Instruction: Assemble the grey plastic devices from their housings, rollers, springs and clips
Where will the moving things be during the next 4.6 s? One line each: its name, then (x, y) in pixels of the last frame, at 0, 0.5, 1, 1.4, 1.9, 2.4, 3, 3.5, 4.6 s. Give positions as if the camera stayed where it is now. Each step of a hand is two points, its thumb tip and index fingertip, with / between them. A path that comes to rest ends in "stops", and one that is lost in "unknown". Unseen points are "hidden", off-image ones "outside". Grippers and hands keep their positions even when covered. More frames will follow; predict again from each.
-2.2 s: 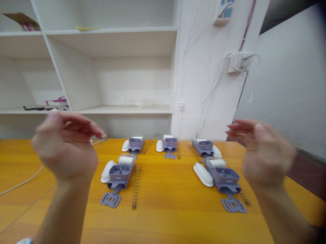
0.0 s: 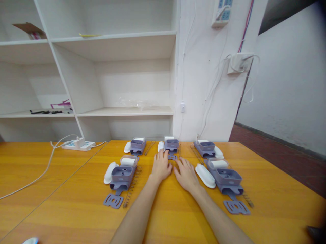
grey plastic tray: (172, 143) (172, 143) (172, 143) (173, 143) (172, 152) (166, 180) stops
white roller: (170, 138) (170, 138) (170, 138) (170, 138) (170, 138) (170, 138) (170, 139) (167, 147) (157, 164)
clear plastic roller cover: hidden hidden hidden hidden hidden hidden hidden (169, 150) (156, 165)
left hand: (170, 163)/(169, 151) (170, 164)/(170, 151) (169, 151)/(167, 143) (171, 150)/(171, 143) (170, 156)/(167, 156) (172, 170)/(162, 167) (170, 145)/(167, 139) (163, 149)/(163, 148) (170, 188)/(170, 181)
right hand: (176, 167)/(175, 160) (175, 167)/(174, 159) (176, 167)/(175, 158) (176, 167)/(176, 158) (182, 163)/(180, 157) (183, 161)/(180, 157) (182, 162)/(180, 156) (182, 162)/(180, 157) (174, 149)/(172, 145)

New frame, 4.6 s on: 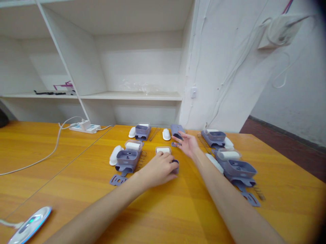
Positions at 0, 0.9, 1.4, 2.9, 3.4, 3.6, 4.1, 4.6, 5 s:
grey plastic tray: (172, 166) (158, 162) (155, 155) stops
white roller: (163, 150) (163, 150) (163, 150) hidden hidden hidden hidden (169, 147) (169, 147)
clear plastic roller cover: (163, 148) (163, 148) (163, 148) hidden hidden hidden hidden hidden (171, 153)
grey slotted housing: (177, 132) (186, 156) (188, 159) (181, 170) (176, 179) (175, 177) (174, 174) stops
left hand: (177, 175)/(176, 168) (159, 163)/(160, 162) (151, 166)/(161, 168) (170, 147)/(168, 145) (169, 148)/(168, 141) (169, 149)/(167, 141) (169, 150)/(167, 141) (176, 150)/(163, 142) (173, 156)/(165, 140)
right hand: (182, 136)/(179, 132) (191, 172)/(184, 157) (191, 174)/(184, 163) (177, 184)/(179, 169) (171, 199)/(168, 169) (169, 196)/(168, 166) (166, 190)/(168, 164) stops

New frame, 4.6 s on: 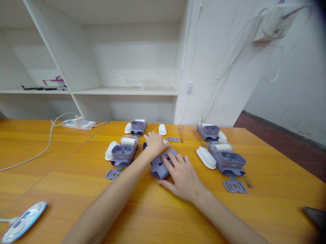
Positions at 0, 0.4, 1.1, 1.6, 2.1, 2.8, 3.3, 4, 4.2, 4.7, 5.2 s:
white roller: (165, 142) (165, 142) (167, 142) (168, 141) (167, 140) (168, 133) (187, 147) (190, 145) (191, 145) (187, 148) (186, 152)
clear plastic roller cover: hidden (165, 147) hidden hidden hidden hidden hidden (166, 141) stops
grey slotted housing: (165, 163) (165, 164) (165, 164) (169, 159) (169, 157) (170, 157) (173, 158) (170, 156) stops
left hand: (171, 144)/(158, 137) (168, 150)/(160, 135) (168, 149)/(167, 136) (171, 149)/(169, 136) (169, 147)/(169, 135) (170, 135)/(168, 127) (180, 148)/(179, 140) (169, 166)/(171, 158) (169, 166)/(170, 157) (169, 164)/(168, 154) (178, 164)/(170, 146)
right hand: (160, 181)/(163, 158) (160, 181)/(163, 158) (160, 181)/(162, 158) (163, 170)/(167, 153) (163, 167)/(167, 151) (172, 158)/(177, 142) (185, 150)/(185, 137) unknown

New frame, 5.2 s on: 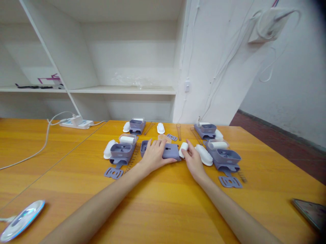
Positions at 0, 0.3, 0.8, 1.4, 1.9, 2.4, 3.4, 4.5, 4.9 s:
right hand: (182, 149)/(186, 139) (182, 149)/(186, 139) (180, 149)/(181, 140) (183, 148)/(182, 140) (174, 159)/(177, 142) (175, 162)/(178, 145) (176, 162)/(180, 141) (185, 153)/(184, 147) (183, 150)/(180, 145)

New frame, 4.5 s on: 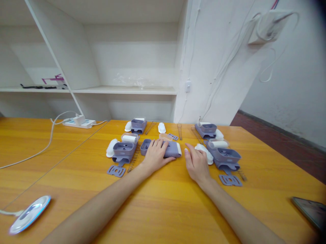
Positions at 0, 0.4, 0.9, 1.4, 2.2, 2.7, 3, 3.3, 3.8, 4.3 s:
white roller: (179, 149) (179, 150) (179, 150) (179, 150) (178, 148) (177, 144) (177, 143) (177, 144) (181, 148) (182, 148)
clear plastic roller cover: (166, 137) (166, 137) (166, 137) (165, 137) (177, 129) (191, 133) (190, 141) (189, 147) (183, 148) (180, 148)
left hand: (176, 159)/(170, 145) (176, 159)/(169, 145) (175, 158)/(170, 143) (175, 159)/(170, 143) (175, 159)/(169, 144) (175, 157)/(166, 138) (173, 155)/(165, 137) (174, 155)/(166, 138) (176, 160)/(170, 139) (177, 163)/(171, 141)
right hand: (186, 151)/(185, 145) (184, 148)/(181, 144) (171, 136)/(169, 136) (166, 138)/(168, 144) (176, 130)/(185, 120) (193, 131)/(200, 124) (191, 139)/(198, 130) (191, 143)/(192, 133) (184, 144)/(183, 136) (175, 146)/(180, 136)

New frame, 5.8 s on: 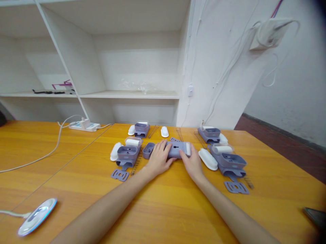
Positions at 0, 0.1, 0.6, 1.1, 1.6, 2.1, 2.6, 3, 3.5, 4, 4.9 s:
grey slotted housing: (175, 149) (175, 150) (175, 152) (176, 153) (175, 153) (175, 155) stops
white oval brush: (165, 131) (165, 131) (165, 131) (165, 128) (168, 134) (172, 148) stops
left hand: (175, 159)/(173, 145) (175, 159)/(173, 145) (177, 160)/(175, 148) (170, 134)/(169, 131) (170, 136)/(166, 132) (172, 150)/(171, 142) (176, 151)/(176, 144) (173, 157)/(166, 140) (173, 163)/(166, 147) (169, 157)/(167, 147) (169, 160)/(168, 149)
right hand: (181, 150)/(187, 142) (182, 150)/(188, 143) (184, 153)/(190, 145) (177, 157)/(178, 150) (178, 157)/(178, 150) (183, 153)/(184, 143) (183, 153)/(182, 145) (184, 153)/(185, 144) (183, 154)/(185, 144) (177, 156)/(181, 147) (178, 155)/(181, 147)

